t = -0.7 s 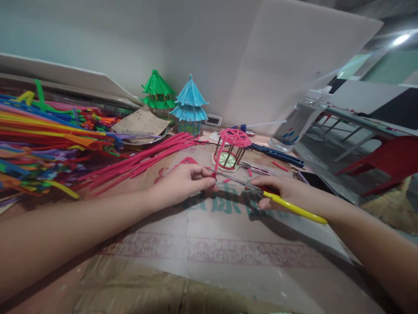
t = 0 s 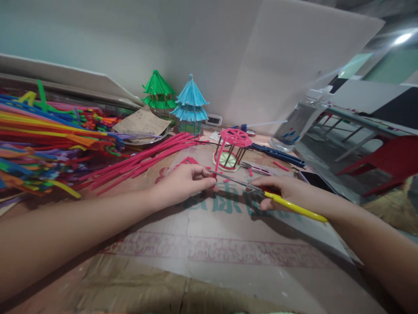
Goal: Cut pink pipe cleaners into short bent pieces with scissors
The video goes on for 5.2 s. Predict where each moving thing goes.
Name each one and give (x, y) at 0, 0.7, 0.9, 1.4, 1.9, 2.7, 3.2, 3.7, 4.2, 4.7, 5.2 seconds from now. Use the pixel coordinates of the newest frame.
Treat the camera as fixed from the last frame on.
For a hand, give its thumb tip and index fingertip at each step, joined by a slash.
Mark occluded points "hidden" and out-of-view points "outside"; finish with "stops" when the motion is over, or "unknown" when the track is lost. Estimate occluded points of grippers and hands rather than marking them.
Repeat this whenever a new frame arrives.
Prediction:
yellow-handled scissors: (268, 194) (269, 195) (268, 195) (267, 195) (267, 197) (249, 206) (248, 207) (245, 209) stops
pink pipe cleaner: (219, 157) (219, 157) (219, 157) (214, 157) (214, 162) (214, 162) (214, 162) (209, 158) (204, 154) (214, 159) (212, 159)
short pink pipe cleaner piece: (214, 176) (214, 176) (214, 175) (213, 175) (207, 168) (190, 149) (201, 164) (202, 162) hidden hidden hidden
left hand: (219, 181)/(216, 188) (219, 181)/(215, 188) (219, 180)/(215, 187) (219, 179)/(213, 183) (207, 169)/(206, 168) (194, 146)/(192, 151) (205, 158)/(204, 163) (203, 155)/(201, 159) (207, 157)/(205, 164) (214, 172)/(214, 180) (214, 174)/(213, 181)
right hand: (257, 208)/(248, 192) (258, 209)/(250, 195) (257, 210)/(252, 199) (254, 209)/(253, 202) (258, 210)/(260, 199) (256, 215)/(237, 196) (254, 213)/(237, 196) (213, 173)/(211, 176) (208, 164)/(207, 163) (212, 164)/(213, 165) (210, 163)/(212, 165)

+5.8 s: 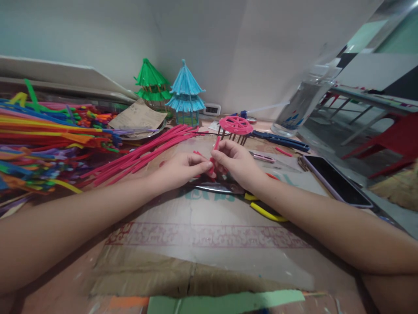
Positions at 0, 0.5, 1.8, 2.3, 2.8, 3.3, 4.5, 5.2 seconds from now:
pink pipe cleaner: (216, 147) (216, 148) (214, 153) (206, 140) (212, 146) stops
left hand: (216, 165)/(216, 176) (216, 167)/(216, 175) (216, 168)/(216, 179) (212, 156)/(210, 169) (214, 165)/(210, 174) (213, 163)/(203, 176) (214, 165)/(212, 178) (214, 165)/(213, 177)
right hand: (209, 151)/(216, 155) (210, 153)/(217, 155) (216, 142)/(217, 148) (211, 150)/(214, 142) (207, 154)/(212, 158) stops

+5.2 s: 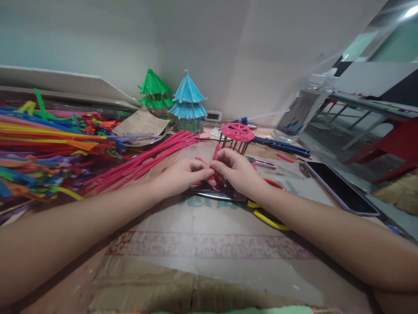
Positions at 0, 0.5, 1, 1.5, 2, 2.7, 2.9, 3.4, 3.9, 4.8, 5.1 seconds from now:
pink pipe cleaner: (216, 154) (214, 156) (212, 155) (213, 154) (213, 154) (213, 156) (221, 165) (224, 186) (236, 185) (230, 164) (229, 164)
left hand: (216, 172)/(215, 184) (217, 171)/(218, 182) (214, 169)/(212, 179) (214, 167)/(212, 180) (214, 168)/(215, 178) (215, 172)/(214, 177) (217, 178)/(217, 182) (218, 188)/(218, 191) (219, 187)/(222, 189) (223, 182)/(225, 190) (223, 182)/(222, 190)
right hand: (210, 162)/(214, 165) (238, 180)/(233, 177) unknown

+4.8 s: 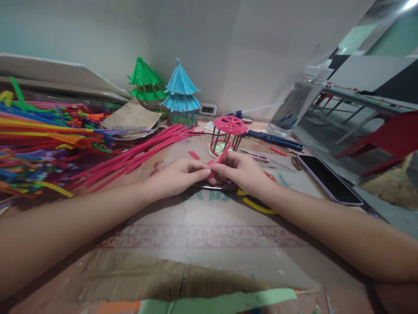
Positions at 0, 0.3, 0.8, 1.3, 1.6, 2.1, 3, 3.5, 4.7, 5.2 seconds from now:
yellow-handled scissors: (240, 193) (240, 193) (240, 193) (240, 193) (240, 193) (240, 193) (240, 193) (240, 193) (268, 184) (268, 178)
pink pipe cleaner: (222, 157) (222, 158) (219, 155) (218, 156) (217, 155) (217, 156) (220, 156) (210, 153) (209, 147) (204, 145)
left hand: (215, 175)/(217, 183) (215, 175)/(214, 184) (215, 174)/(214, 183) (216, 173)/(213, 185) (215, 173)/(213, 186) (216, 175)/(213, 186) (216, 178)/(215, 185) (212, 166)/(210, 176) (210, 164)/(207, 174) (208, 160)/(205, 170)
right hand: (209, 167)/(212, 170) (209, 167)/(211, 170) (212, 166)/(217, 169) (211, 167)/(216, 170) (210, 167)/(216, 169) (210, 168)/(216, 171) (210, 169)/(216, 173) (239, 180)/(228, 168) (259, 198)/(250, 180) (259, 193)/(251, 179)

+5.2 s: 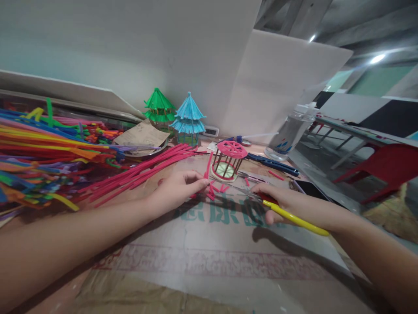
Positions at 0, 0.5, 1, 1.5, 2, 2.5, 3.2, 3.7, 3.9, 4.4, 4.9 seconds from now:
yellow-handled scissors: (266, 202) (263, 206) (262, 206) (263, 206) (261, 207) (265, 201) (245, 215) stops
pink pipe cleaner: (208, 167) (219, 176) (219, 176) (220, 177) (217, 176) (199, 161) (199, 161) (195, 158) (193, 157) (189, 154) (220, 184)
short pink pipe cleaner piece: hidden (213, 188) (213, 188) (213, 188) (213, 187) (203, 178) (199, 171) (191, 161) (195, 165) (204, 175) (216, 187)
left hand: (212, 181)/(208, 191) (216, 194)/(214, 203) (217, 195)/(214, 203) (217, 195)/(213, 205) (216, 194)/(215, 203) (206, 183)/(205, 187) (201, 178)/(203, 172) (199, 164)/(195, 157) (194, 161)/(190, 156) (193, 158)/(190, 153) (216, 188)/(218, 191)
right hand: (258, 217)/(251, 202) (253, 219)/(248, 207) (254, 222)/(248, 208) (254, 221)/(249, 210) (250, 219)/(247, 211) (253, 214)/(252, 203) (255, 222)/(239, 207) (202, 171)/(202, 172) (198, 169)/(197, 167) (197, 168)/(194, 165) (221, 181)/(221, 184)

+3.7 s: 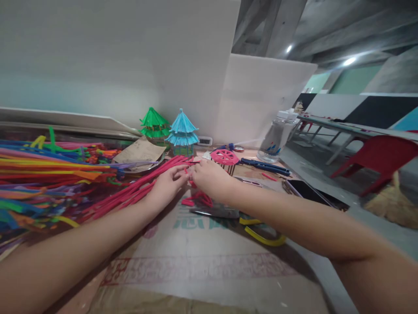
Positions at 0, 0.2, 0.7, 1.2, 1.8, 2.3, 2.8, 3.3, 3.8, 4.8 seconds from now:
pink pipe cleaner: (190, 169) (189, 168) (185, 166) (215, 191) (212, 187) (211, 191) stops
short pink pipe cleaner piece: (187, 172) (191, 175) (200, 184) (212, 194) stops
left hand: (194, 174)/(191, 167) (190, 172)/(186, 168) (189, 169)/(186, 164) (212, 195)/(214, 198) (207, 193)/(210, 195) (210, 199)/(211, 203) (211, 200)/(210, 205) (210, 193)/(209, 200) (211, 196)/(209, 200) (211, 198)/(212, 206)
right hand: (198, 181)/(199, 181) (194, 179)/(194, 177) (194, 178)/(191, 175) (215, 188)/(216, 191) (211, 191)/(214, 190) (210, 195)/(212, 194) stops

